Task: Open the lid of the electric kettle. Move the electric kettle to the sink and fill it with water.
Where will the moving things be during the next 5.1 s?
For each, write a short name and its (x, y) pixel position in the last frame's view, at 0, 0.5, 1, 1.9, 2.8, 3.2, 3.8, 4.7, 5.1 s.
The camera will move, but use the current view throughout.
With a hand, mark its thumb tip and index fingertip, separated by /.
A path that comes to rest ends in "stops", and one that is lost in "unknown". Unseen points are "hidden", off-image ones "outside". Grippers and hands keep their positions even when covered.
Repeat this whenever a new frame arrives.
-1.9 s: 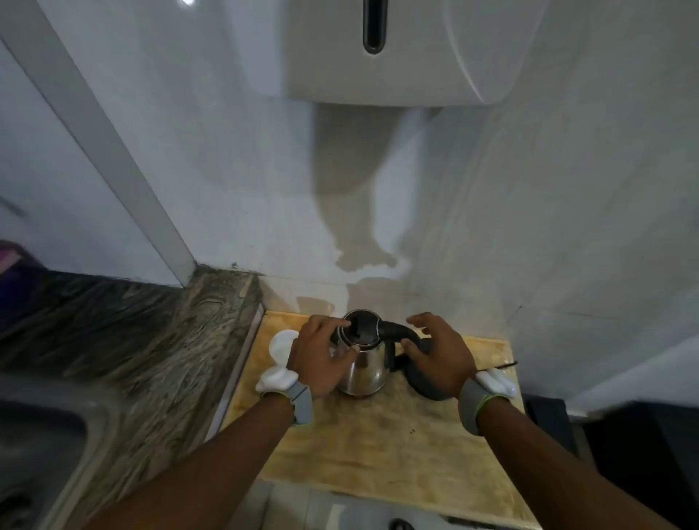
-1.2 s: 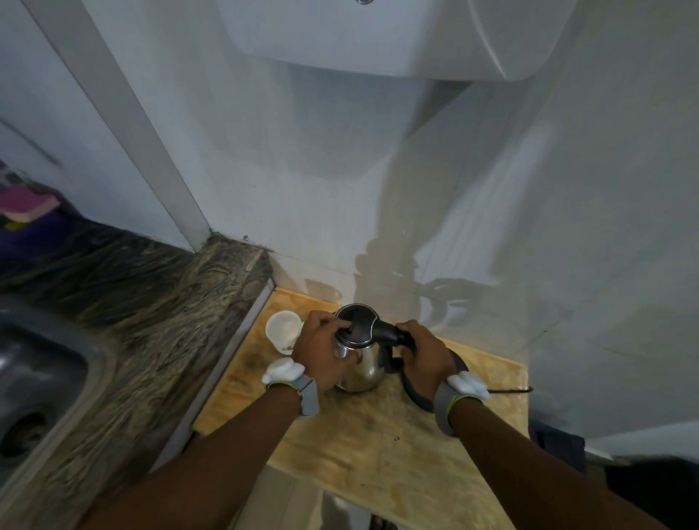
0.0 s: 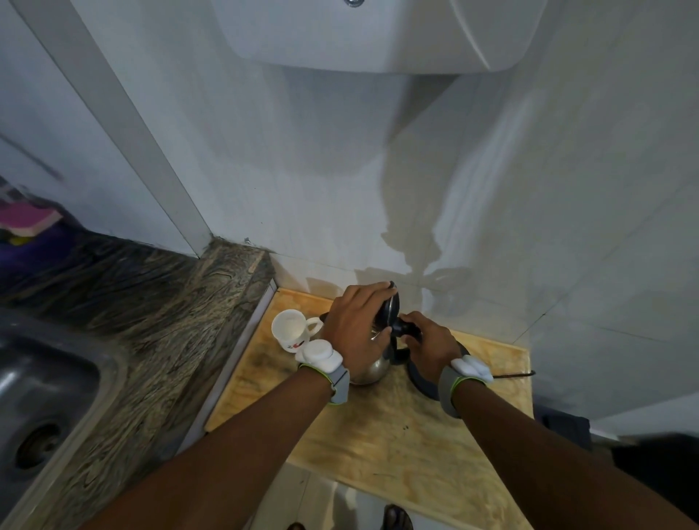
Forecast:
steel electric kettle: (372, 345) (370, 341) (367, 342) (359, 343) (361, 345) (366, 336) (348, 301) (208, 311) (102, 339)
left hand: (389, 330)/(391, 288) (410, 337)/(419, 295) (416, 339)/(412, 290) (314, 326)/(318, 318) (317, 326)/(327, 323) (312, 314)/(326, 315) (282, 268)/(296, 280) (95, 300)/(129, 308) outside
right hand: (407, 335)/(401, 317) (409, 335)/(399, 318) (404, 333)/(400, 316) (409, 327)/(404, 335) (406, 338)/(404, 341) (410, 325)/(415, 322) (401, 269)/(396, 279) (261, 256)/(258, 267) (162, 269)/(162, 280)

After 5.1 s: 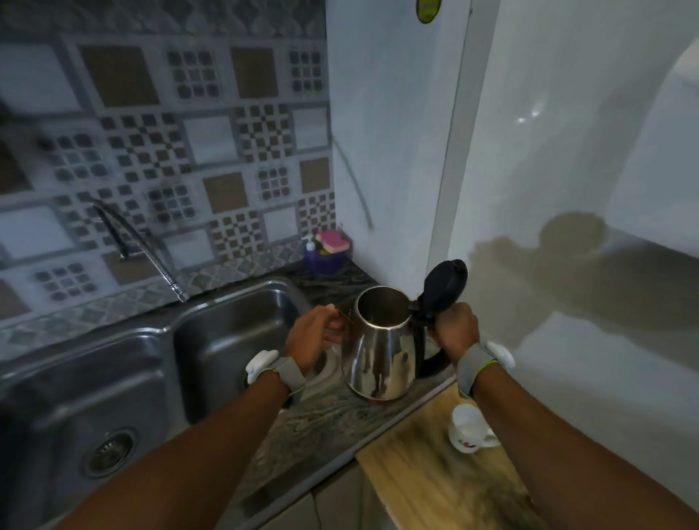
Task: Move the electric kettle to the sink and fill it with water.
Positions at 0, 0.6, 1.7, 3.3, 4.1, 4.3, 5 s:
steel electric kettle: (381, 345) (306, 336) (222, 345) (208, 339) stops
left hand: (331, 306)/(342, 319) (251, 308)/(263, 318) (162, 333)/(177, 342) unknown
right hand: (437, 322)/(437, 330) (351, 295)/(348, 309) (251, 298)/(250, 307) (238, 302)/(238, 307) (241, 299)/(240, 305) (239, 298)/(239, 303) (243, 303)/(240, 306)

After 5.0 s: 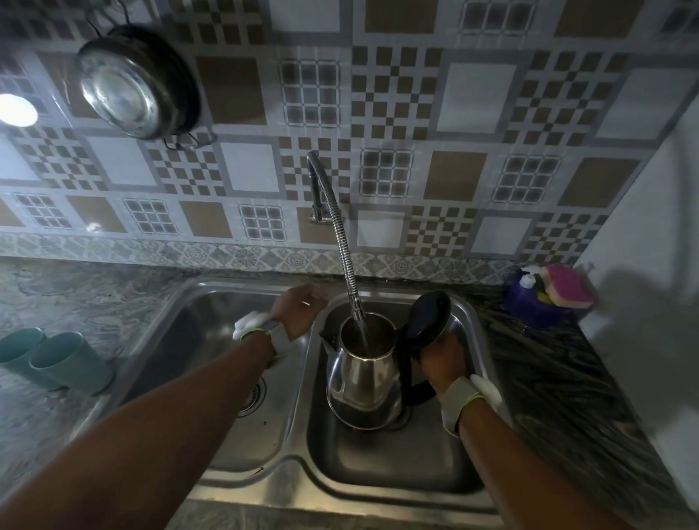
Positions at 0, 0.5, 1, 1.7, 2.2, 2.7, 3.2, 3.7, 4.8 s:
left hand: (323, 304)/(326, 302) (314, 327)/(324, 334) (330, 356)/(327, 348) (333, 357)/(332, 348) (329, 357)/(331, 351) (328, 357)/(329, 350) (329, 360)/(326, 351) (328, 357)/(325, 351) (330, 355)/(330, 347)

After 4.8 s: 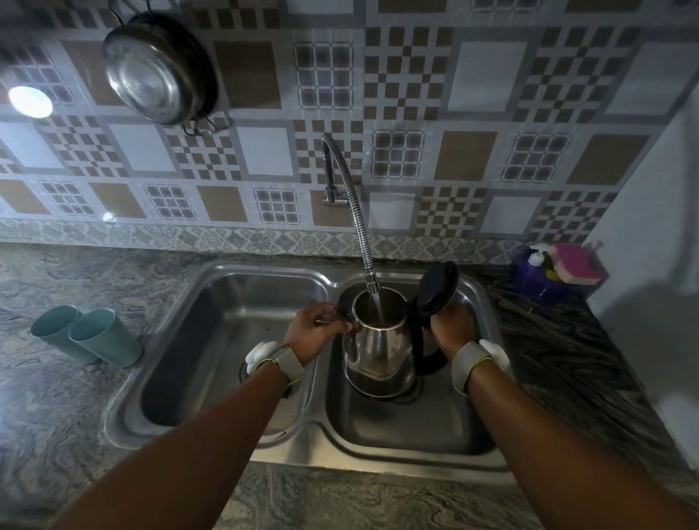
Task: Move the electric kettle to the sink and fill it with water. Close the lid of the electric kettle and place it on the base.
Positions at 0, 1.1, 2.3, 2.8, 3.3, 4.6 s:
steel electric kettle: (380, 344) (380, 342) (381, 336) (382, 339) (384, 342) (392, 369)
chrome tap handle: (334, 199) (334, 199) (337, 194) (338, 189) (340, 184) (335, 202)
left hand: (348, 325)/(348, 318) (336, 287)/(344, 296) (331, 183)/(354, 193) unknown

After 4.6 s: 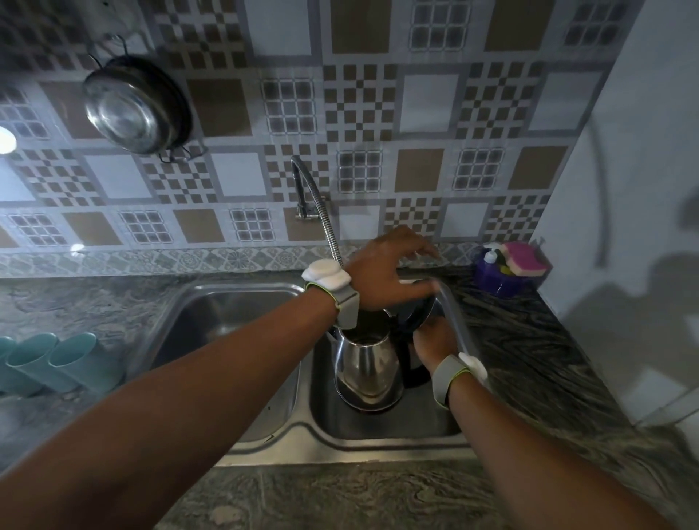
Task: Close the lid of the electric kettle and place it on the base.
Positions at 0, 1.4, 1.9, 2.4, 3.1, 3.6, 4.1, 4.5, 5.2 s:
steel electric kettle: (368, 361) (387, 349) (385, 351) (400, 338) (473, 366) (610, 474) outside outside hidden
left hand: (435, 287)/(437, 256) (392, 339)/(394, 284) (393, 341)/(384, 282) (379, 348)/(367, 305) (455, 378)/(445, 329) (587, 487)/(578, 402) outside outside unknown
right hand: (417, 321)/(412, 333) (435, 298)/(430, 323) (434, 298)/(427, 323) (454, 283)/(446, 307) (570, 321)/(548, 355) outside outside unknown

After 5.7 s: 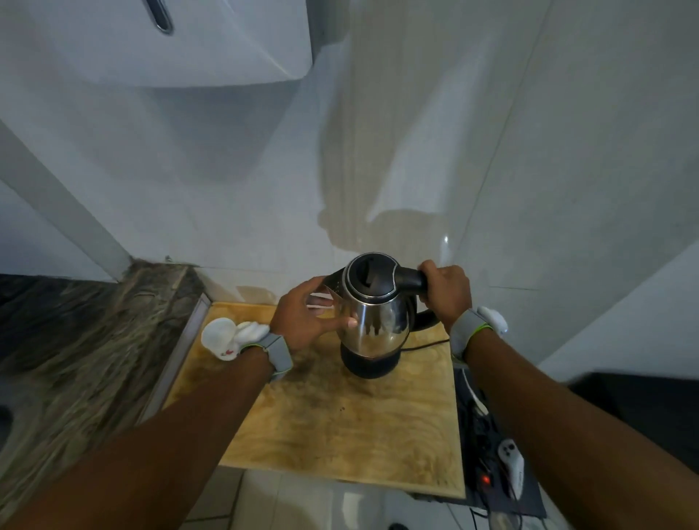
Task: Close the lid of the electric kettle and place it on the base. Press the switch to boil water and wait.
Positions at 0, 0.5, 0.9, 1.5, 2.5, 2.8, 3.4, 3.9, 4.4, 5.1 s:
steel electric kettle: (372, 308) (375, 323) (371, 328) (373, 330) (353, 328) stops
left hand: (355, 319)/(337, 279) (358, 333)/(343, 295) (354, 338)/(340, 303) (355, 336)/(341, 303) (334, 300)/(327, 277) (352, 297)/(357, 277) (355, 304)/(361, 284) (351, 305)/(353, 286) (329, 351)/(328, 336) (309, 441)/(308, 418)
right hand: (422, 266)/(420, 288) (413, 288)/(416, 310) (408, 292)/(412, 316) (407, 296)/(408, 318) (406, 287)/(402, 294) (396, 322)/(408, 291) (380, 339)/(399, 294) (387, 342)/(412, 295) (399, 386)/(412, 352) (383, 441)/(396, 402)

